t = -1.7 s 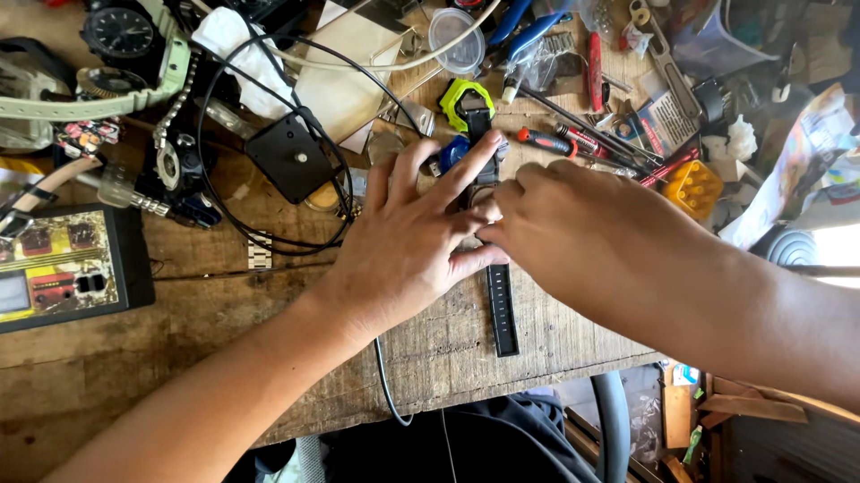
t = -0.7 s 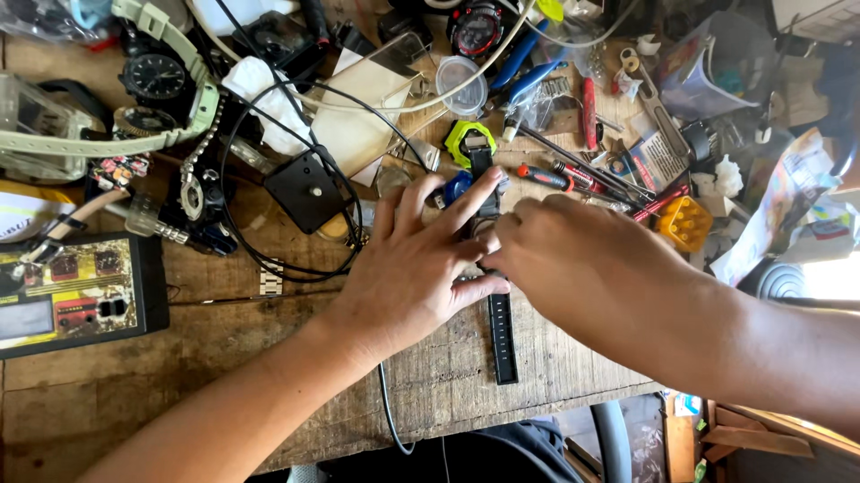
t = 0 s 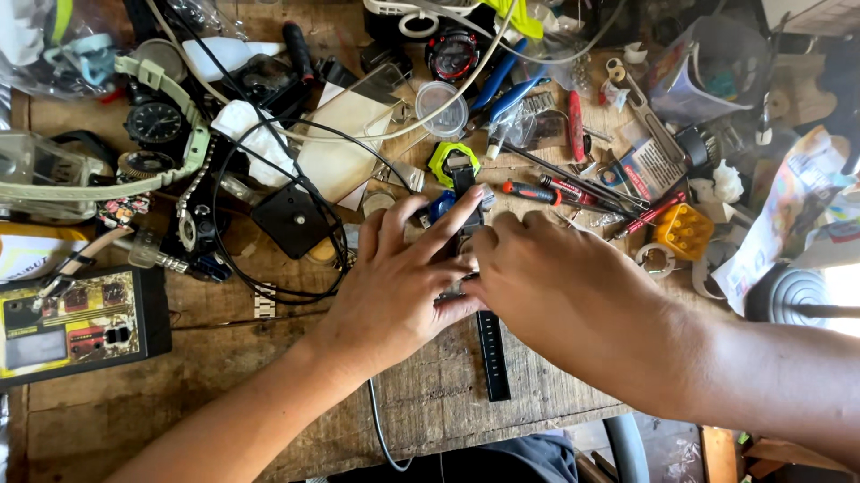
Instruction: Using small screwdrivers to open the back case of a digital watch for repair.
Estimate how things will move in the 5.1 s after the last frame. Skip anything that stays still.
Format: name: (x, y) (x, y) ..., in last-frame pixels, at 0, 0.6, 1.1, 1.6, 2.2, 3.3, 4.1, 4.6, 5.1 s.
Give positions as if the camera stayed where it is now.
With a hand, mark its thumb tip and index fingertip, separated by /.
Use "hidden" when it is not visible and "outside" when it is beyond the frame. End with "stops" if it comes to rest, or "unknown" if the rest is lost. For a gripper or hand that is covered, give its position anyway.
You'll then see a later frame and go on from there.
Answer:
left hand: (487, 309)/(469, 279) (477, 309)/(470, 275) (489, 308)/(470, 279) (478, 314)/(457, 289) (487, 305)/(462, 287) (488, 311)/(458, 296) (487, 312)/(466, 285) (491, 312)/(479, 272) (477, 313)/(462, 291)
right hand: (516, 278)/(520, 297) (482, 285)/(474, 283) (508, 279)/(503, 287) (487, 290)/(485, 285) (507, 285)/(494, 295) (515, 284)/(522, 303) (515, 276)/(505, 302) (527, 274)/(503, 264) (523, 301)/(487, 284)

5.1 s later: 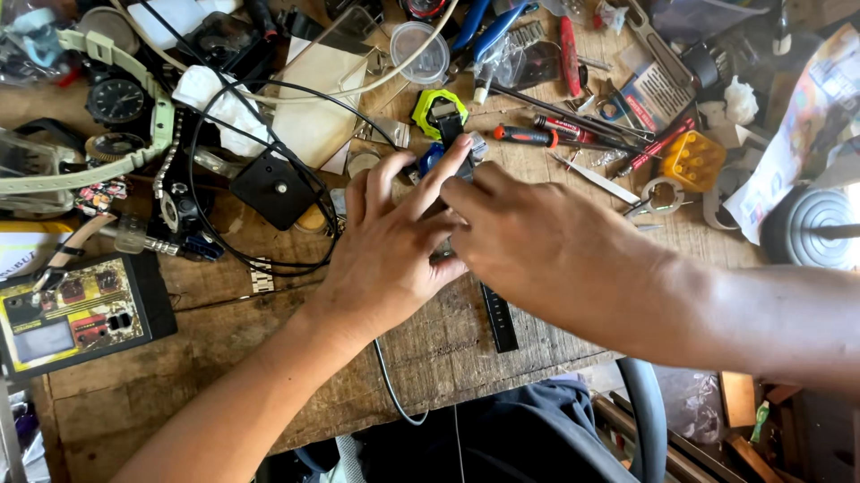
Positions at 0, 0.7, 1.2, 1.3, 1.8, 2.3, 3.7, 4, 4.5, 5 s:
orange-red handled small screwdriver: hidden (571, 167) (612, 143) (621, 142) hidden hidden (610, 150) stops
thin black precision screwdriver: hidden (562, 200) (562, 200) (562, 200) (562, 200) (563, 188) (489, 221) (490, 221) hidden hidden
left hand: (473, 267)/(456, 246) (494, 267)/(497, 189) (500, 261)/(502, 181) (501, 261)/(504, 177) (499, 259)/(494, 177) (492, 261)/(480, 188) (487, 269)/(471, 182) (485, 268)/(470, 183) (484, 256)/(477, 170) (488, 259)/(483, 160)
right hand: (518, 250)/(479, 236) (561, 184)/(558, 166) (610, 145)/(614, 132) (634, 142)/(631, 128) (558, 200)/(569, 182) (551, 195)/(551, 179) (467, 230)/(470, 205) (467, 232)/(469, 206) (491, 223)/(468, 217) (468, 229)/(485, 219)

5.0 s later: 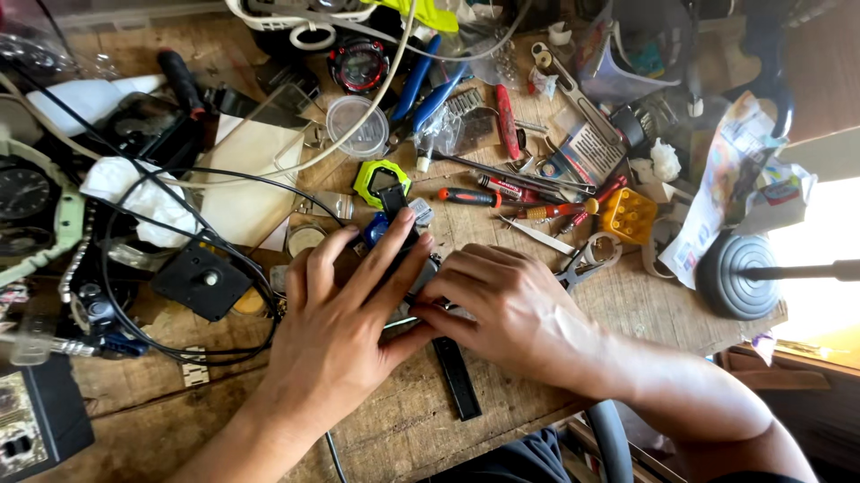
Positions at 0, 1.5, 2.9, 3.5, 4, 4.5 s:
left hand: (437, 333)/(425, 238) (437, 342)/(413, 235) (441, 343)/(417, 234) (441, 349)/(412, 234) (430, 348)/(406, 240) (431, 352)/(402, 240)
right hand: (413, 312)/(429, 301) (419, 318)/(434, 301) (415, 308)/(431, 292) (425, 311)/(421, 314) (412, 317)/(422, 306) (446, 293)/(436, 277)

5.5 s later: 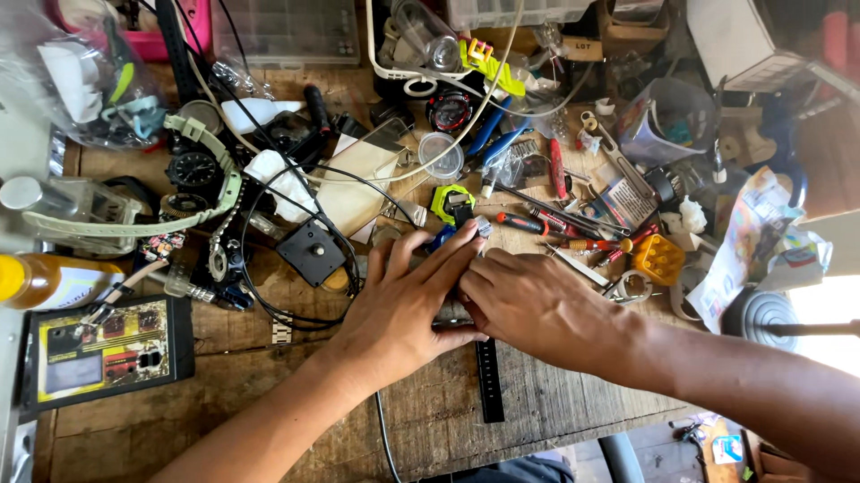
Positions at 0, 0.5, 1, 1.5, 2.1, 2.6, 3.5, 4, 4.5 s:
left hand: (485, 341)/(478, 235) (488, 346)/(485, 277) (486, 345)/(479, 285) (487, 349)/(478, 285) (487, 349)/(478, 288) (482, 348)/(475, 288) (484, 347)/(471, 294) stops
right hand: (475, 312)/(476, 295) (520, 274)/(484, 250) (509, 286)/(498, 264) (492, 299)/(493, 277) (489, 297)/(489, 278) (486, 305)/(476, 285) (490, 299)/(486, 280) (489, 304)/(481, 286) (488, 310)/(472, 294)

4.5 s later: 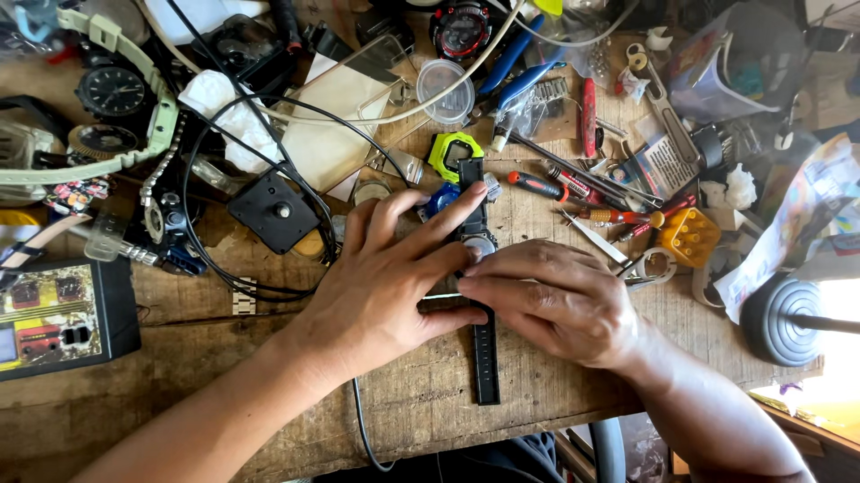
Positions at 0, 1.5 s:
right hand: (487, 302)/(469, 282) (516, 276)/(503, 270)

